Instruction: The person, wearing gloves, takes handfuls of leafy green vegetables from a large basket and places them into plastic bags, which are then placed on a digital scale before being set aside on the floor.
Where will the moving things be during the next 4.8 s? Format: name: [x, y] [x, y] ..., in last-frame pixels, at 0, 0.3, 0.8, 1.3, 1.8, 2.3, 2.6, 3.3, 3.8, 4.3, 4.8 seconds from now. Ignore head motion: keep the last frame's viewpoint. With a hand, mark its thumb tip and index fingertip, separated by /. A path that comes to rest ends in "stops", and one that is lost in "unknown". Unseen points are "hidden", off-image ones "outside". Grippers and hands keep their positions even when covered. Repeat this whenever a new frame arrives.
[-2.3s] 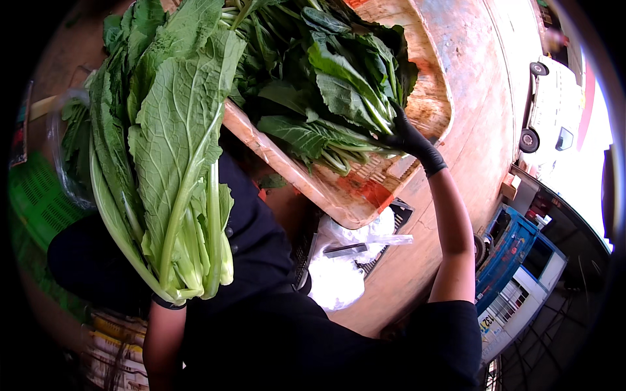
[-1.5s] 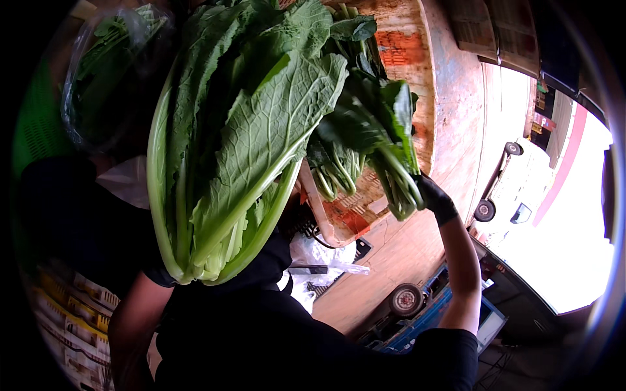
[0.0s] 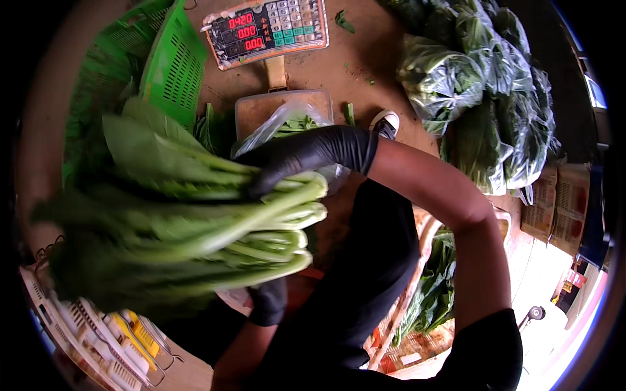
large bunch of leafy greens: [181, 225] [277, 157] [277, 142] [274, 135] [277, 136] [283, 128] [276, 133] [294, 148] [325, 150] [327, 145] [305, 149]
clear plastic bag: [289, 132] [289, 132] [328, 118] [326, 124] [330, 145] [334, 141] [314, 131] [449, 85] [372, 147] [378, 154] [427, 148]
left hand: [256, 268]/[257, 240] [308, 197]/[310, 193] [306, 185]/[308, 182] [294, 182]/[305, 178] [291, 179]/[303, 176] [291, 170]/[308, 167] [308, 186]/[310, 180] [321, 141]/[330, 119] [329, 149]/[331, 130] [327, 179]/[341, 154] [364, 173]/[361, 171]
right hand: [250, 193]/[241, 199] [310, 143]/[319, 150] [347, 134]/[345, 142] [344, 161]/[345, 159] [356, 193]/[358, 186] [365, 183]/[364, 181] [371, 155]/[362, 156] [384, 134]/[380, 138] [303, 180]/[287, 159] [339, 160]/[328, 108] [435, 130]/[396, 85]

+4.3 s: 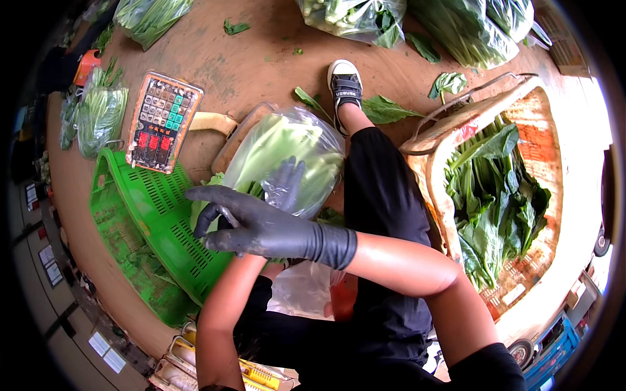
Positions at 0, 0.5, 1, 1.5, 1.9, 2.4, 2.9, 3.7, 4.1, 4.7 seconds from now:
large bunch of leafy greens: [274, 166] [220, 221] [227, 203] [228, 182] [244, 191] [213, 228] [243, 216] [220, 244] [181, 269] [246, 189]
clear plastic bag: [286, 164] [276, 149] [318, 172] [289, 183] [299, 175] [265, 189] [241, 207] [256, 216] [229, 227] [248, 192]
left hand: [303, 188]/[297, 158] [296, 186]/[307, 175] [286, 277]/[281, 266] [242, 248]/[242, 245] [246, 248]/[248, 244] [221, 242]/[222, 232] [178, 242]/[177, 244] [182, 271]/[182, 262] [176, 271]/[165, 247] [268, 190]/[251, 154]
right hand: [208, 246]/[190, 194] [202, 184]/[175, 153] [304, 130]/[290, 104] [252, 148]/[248, 107] [210, 148]/[215, 126] [229, 227]/[223, 218] [232, 210]/[232, 204] [229, 198]/[241, 182] [203, 260]/[220, 193] [152, 229]/[190, 173]

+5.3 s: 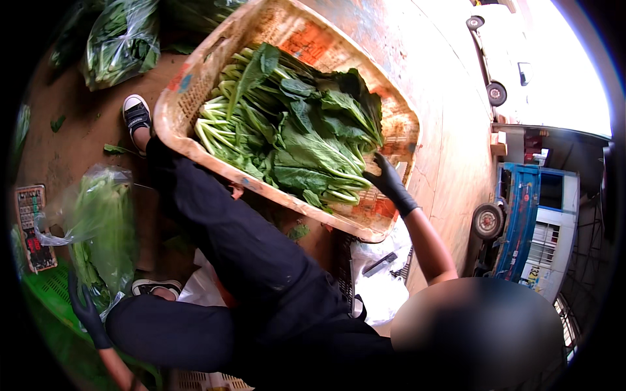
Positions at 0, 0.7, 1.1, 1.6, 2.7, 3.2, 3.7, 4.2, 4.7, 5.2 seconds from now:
clear plastic bag: [100, 230] [100, 230] [100, 230] [100, 230] [100, 230] [100, 230] [100, 230] [101, 208] [101, 231] [103, 240]
bunch of broad-leaved greens: [315, 161] [316, 164] [322, 163] [324, 144] outside [219, 337] [122, 326] [100, 249] [96, 251] [86, 266]
left hand: [80, 287]/[70, 275] [109, 307]/[94, 289] [122, 323]/[103, 311] [123, 329]/[111, 319] [381, 385]/[393, 362] [215, 368]/[162, 318] [84, 313]/[81, 300] [113, 300]/[106, 295] [104, 321]/[97, 319] [103, 326]/[91, 315]
right hand: [362, 174]/[374, 153] [350, 188]/[359, 176] [351, 194]/[356, 178] [354, 195]/[354, 177] unknown

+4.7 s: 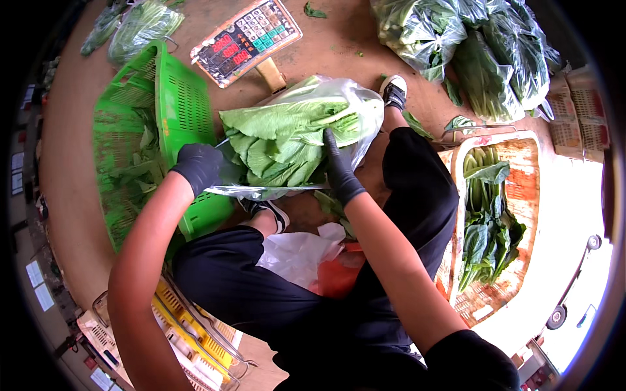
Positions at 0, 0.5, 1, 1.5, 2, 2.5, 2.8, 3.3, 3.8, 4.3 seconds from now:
clear plastic bag: [308, 132] [297, 137] [296, 138] [302, 136] [291, 148] [296, 143] stops
bunch of broad-leaved greens: [289, 137] [290, 140] [304, 118] [298, 139] [283, 146] [291, 148] stops
bunch of thick-stemmed greens: hidden hidden hidden hidden hidden [475, 264] [454, 247] [459, 251] stops
left hand: [213, 180]/[207, 170] [200, 180]/[201, 159] [192, 154]/[200, 128] [337, 155]/[339, 124] [304, 157]/[297, 115] [248, 124]/[243, 103] [233, 169]/[228, 145] [220, 181]/[215, 161] [224, 183]/[220, 163] [239, 191]/[235, 169]
right hand: [326, 132]/[334, 127] [358, 136]/[376, 111] [421, 64]/[382, 77] [426, 91]/[374, 86] [347, 87]/[330, 90] [484, 265]/[491, 260] [456, 282]/[460, 283] [455, 281]/[462, 282] [457, 281]/[459, 287] [458, 284]/[456, 281]

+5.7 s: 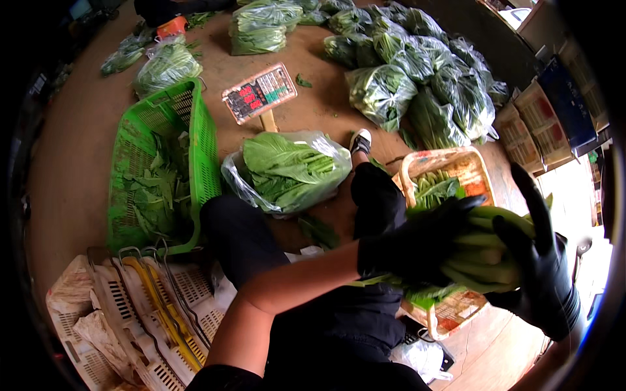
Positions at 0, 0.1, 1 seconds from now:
bunch of thick-stemmed greens: [460, 254] [450, 266] [375, 255]
left hand: [459, 281]/[482, 199] [452, 285]/[466, 208] [357, 269]/[364, 224]
right hand: [490, 273]/[501, 215] [482, 294]/[495, 203] [449, 264]/[446, 184]

